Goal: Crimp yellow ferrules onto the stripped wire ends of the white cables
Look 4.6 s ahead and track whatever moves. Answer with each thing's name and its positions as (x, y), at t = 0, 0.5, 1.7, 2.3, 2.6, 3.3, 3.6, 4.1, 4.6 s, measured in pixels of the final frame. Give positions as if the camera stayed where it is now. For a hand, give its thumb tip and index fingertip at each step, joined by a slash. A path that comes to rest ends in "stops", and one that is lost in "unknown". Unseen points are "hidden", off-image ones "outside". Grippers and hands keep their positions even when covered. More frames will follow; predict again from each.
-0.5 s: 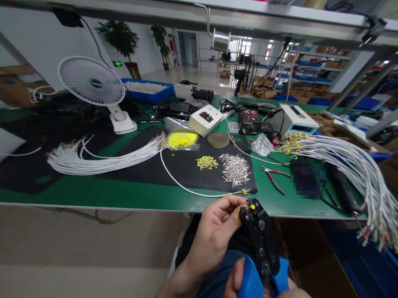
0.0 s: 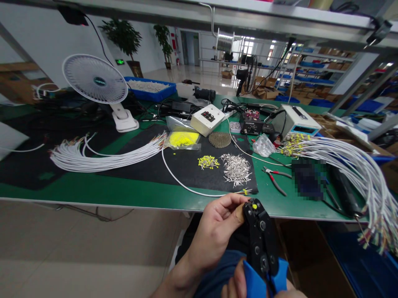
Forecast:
blue-handled crimping tool: hidden (257, 255) (292, 231) (281, 206) (270, 214) (256, 221) (255, 223) (249, 218) (248, 218)
yellow ferrule: hidden (238, 218) (292, 197) (282, 172) (270, 176) (249, 184) (247, 186) hidden hidden
white cable with yellow ferrules: (187, 188) (187, 188) (185, 187) (189, 198) (188, 194) stops
left hand: (249, 208)/(253, 205) (231, 214)/(249, 215) (240, 192)/(243, 193) (244, 207)/(246, 204) (237, 190)/(241, 187) (235, 190)/(239, 187) (237, 191)/(241, 188) (232, 193)/(237, 189) (230, 198)/(237, 194)

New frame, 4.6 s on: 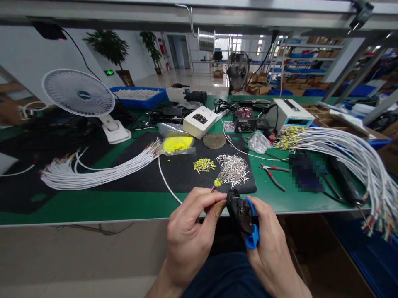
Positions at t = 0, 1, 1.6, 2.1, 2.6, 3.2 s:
blue-handled crimping tool: (246, 220) (244, 216) (248, 205) (247, 190) (255, 204) (271, 190)
white cable with yellow ferrules: (179, 201) (180, 205) (179, 204) (171, 204) (161, 212) (170, 215)
left hand: (222, 203)/(229, 199) (221, 202)/(227, 195) (229, 196)/(235, 190) (231, 178)/(235, 175) (224, 182)/(227, 180) (215, 185)/(213, 177)
right hand: (254, 231)/(247, 199) (238, 218)/(237, 200) (238, 209)/(236, 200) (234, 194)/(238, 200) (238, 212)/(237, 194) (264, 197)/(279, 181)

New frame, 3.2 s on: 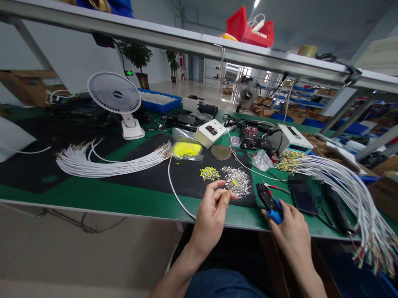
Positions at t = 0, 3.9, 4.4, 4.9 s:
left hand: (229, 192)/(227, 185) (204, 184)/(200, 181) (171, 170)/(172, 168) (164, 165)/(159, 163)
right hand: (266, 211)/(280, 199) (340, 172)/(343, 170) unknown

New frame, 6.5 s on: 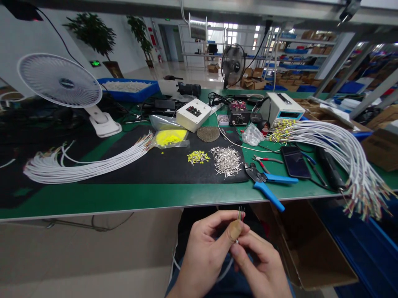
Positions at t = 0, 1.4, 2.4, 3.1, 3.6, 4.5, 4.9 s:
white cable with stripped ends: (221, 277) (214, 287) (234, 267) (178, 262) (185, 266) (189, 262) (190, 259)
left hand: (241, 223)/(243, 217) (232, 213)/(234, 219) (242, 230)/(245, 235) (239, 222)/(242, 220) (250, 232)/(259, 245) (256, 234)/(261, 244) (252, 236)/(260, 240)
right hand: (232, 244)/(231, 259) (237, 247)/(240, 274) (245, 236)/(246, 246) (252, 231)/(250, 236) (257, 225)/(256, 223) (257, 227)/(257, 230) (259, 225)/(258, 228)

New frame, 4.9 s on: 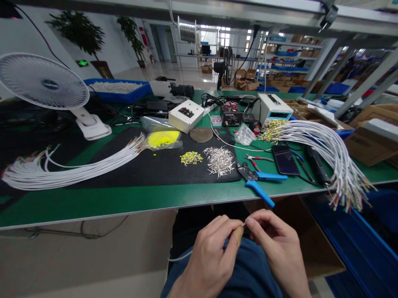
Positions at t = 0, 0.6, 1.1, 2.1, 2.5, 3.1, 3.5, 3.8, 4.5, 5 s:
left hand: (241, 231)/(249, 235) (245, 229)/(250, 236) (237, 204)/(239, 213) (243, 208)/(245, 215) (242, 214)/(250, 205) (238, 204)/(244, 201) (244, 206)/(248, 199) (248, 210)/(254, 203) (250, 201)/(252, 206) (246, 193)/(250, 198)
right hand: (248, 220)/(247, 224) (252, 222)/(255, 235) (256, 203)/(254, 204) (249, 206)/(246, 209) (250, 202)/(248, 206) (235, 221)/(234, 213) (230, 229)/(229, 237) (231, 230)/(233, 240) (234, 225)/(232, 224) (254, 162)/(260, 163)

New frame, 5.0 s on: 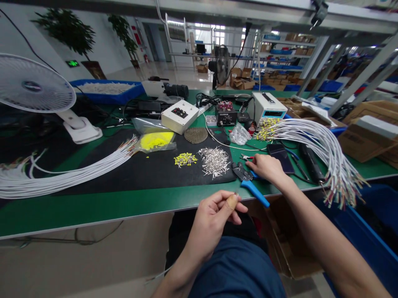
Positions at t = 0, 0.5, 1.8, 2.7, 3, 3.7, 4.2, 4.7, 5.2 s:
white cable with stripped ends: (168, 270) (170, 267) hidden hidden hidden hidden (214, 244) (244, 237) (193, 236)
red-handled wire cutters: (250, 159) (265, 147) (362, 252) (363, 259) (364, 254) (359, 253) (323, 239) (351, 239) (267, 152)
left hand: (238, 195)/(242, 200) (241, 197)/(244, 204) (338, 232)/(332, 241) (339, 232)/(333, 244) (340, 231)/(332, 241) (338, 231)/(329, 240) (320, 226)/(312, 231) (327, 224)/(327, 228) (259, 221)/(261, 225)
right hand: (249, 162)/(254, 163) (259, 146)/(260, 147) (337, 250)/(323, 242) (332, 253)/(321, 243) (336, 249)/(325, 254) (335, 248)/(323, 253) (307, 236)/(304, 241) (331, 234)/(331, 226) (262, 153)/(267, 148)

